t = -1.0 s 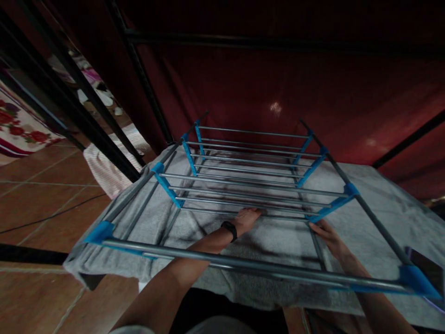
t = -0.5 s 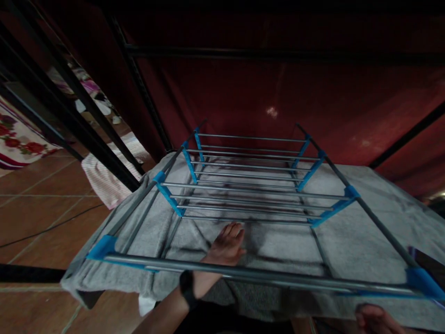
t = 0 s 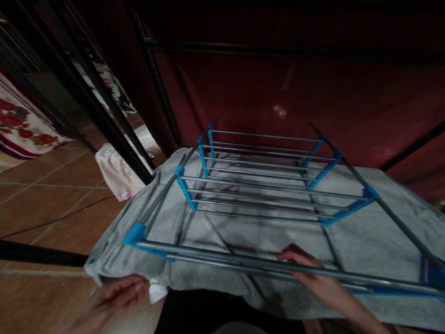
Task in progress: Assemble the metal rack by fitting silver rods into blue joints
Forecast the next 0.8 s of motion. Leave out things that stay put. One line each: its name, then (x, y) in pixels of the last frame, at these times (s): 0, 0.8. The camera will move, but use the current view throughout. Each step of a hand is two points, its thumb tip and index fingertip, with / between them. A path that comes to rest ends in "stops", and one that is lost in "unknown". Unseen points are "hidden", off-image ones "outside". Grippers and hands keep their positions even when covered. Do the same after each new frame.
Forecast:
left hand: (136, 275)/(140, 273) (193, 213)/(196, 208)
right hand: (287, 266)/(279, 266) (238, 218)/(234, 216)

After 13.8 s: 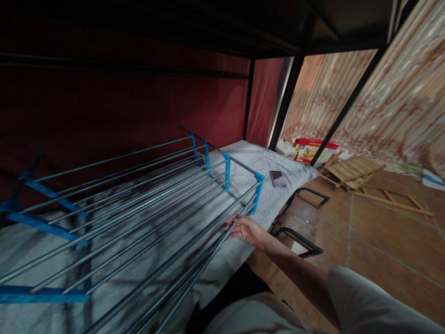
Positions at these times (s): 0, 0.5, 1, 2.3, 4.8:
metal rack with blue joints: (149, 209) (153, 209) (146, 213) (161, 220) (159, 215)
right hand: (235, 221)/(228, 223) (235, 219)/(231, 221) (220, 257)/(217, 267) (192, 276)/(181, 278) (150, 302)/(131, 308)

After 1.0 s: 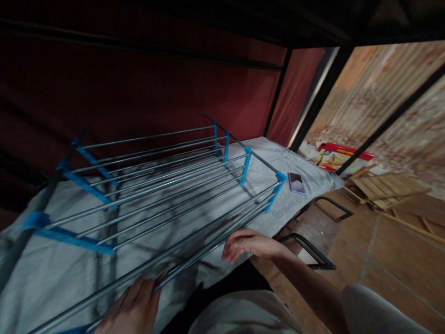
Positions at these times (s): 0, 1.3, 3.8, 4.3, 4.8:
metal rack with blue joints: (167, 190) (181, 199) (179, 194) stops
left hand: (154, 288)/(156, 286) outside/(74, 319) unknown
right hand: (231, 246)/(226, 254) (202, 257)/(191, 256) (164, 269)/(148, 269) (163, 273)/(147, 275) (152, 303)/(127, 279)

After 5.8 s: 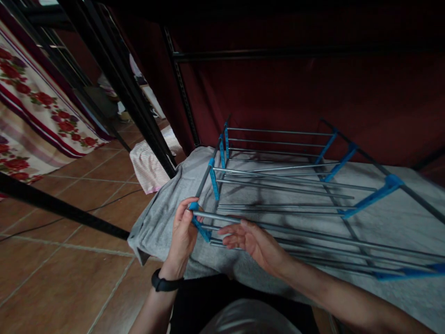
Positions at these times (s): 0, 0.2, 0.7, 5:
metal rack with blue joints: (284, 191) (284, 191) (281, 190) (269, 177)
silver metal rod: (313, 237) (313, 237) (322, 259) hidden
left hand: (189, 211)/(195, 202) (191, 210)/(196, 202) (203, 212)/(194, 201) (222, 136)/(221, 138)
right hand: (239, 222)/(223, 225) (230, 244)/(213, 250) (221, 231)/(221, 227) (253, 175)/(250, 175)

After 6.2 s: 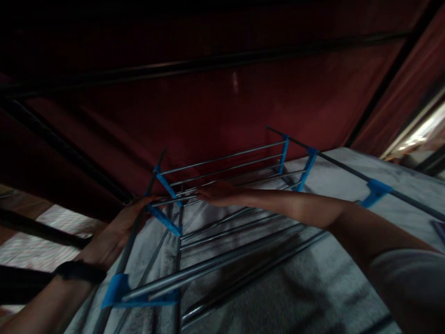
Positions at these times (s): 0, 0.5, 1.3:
silver metal rod: (233, 186) (238, 188) (245, 190)

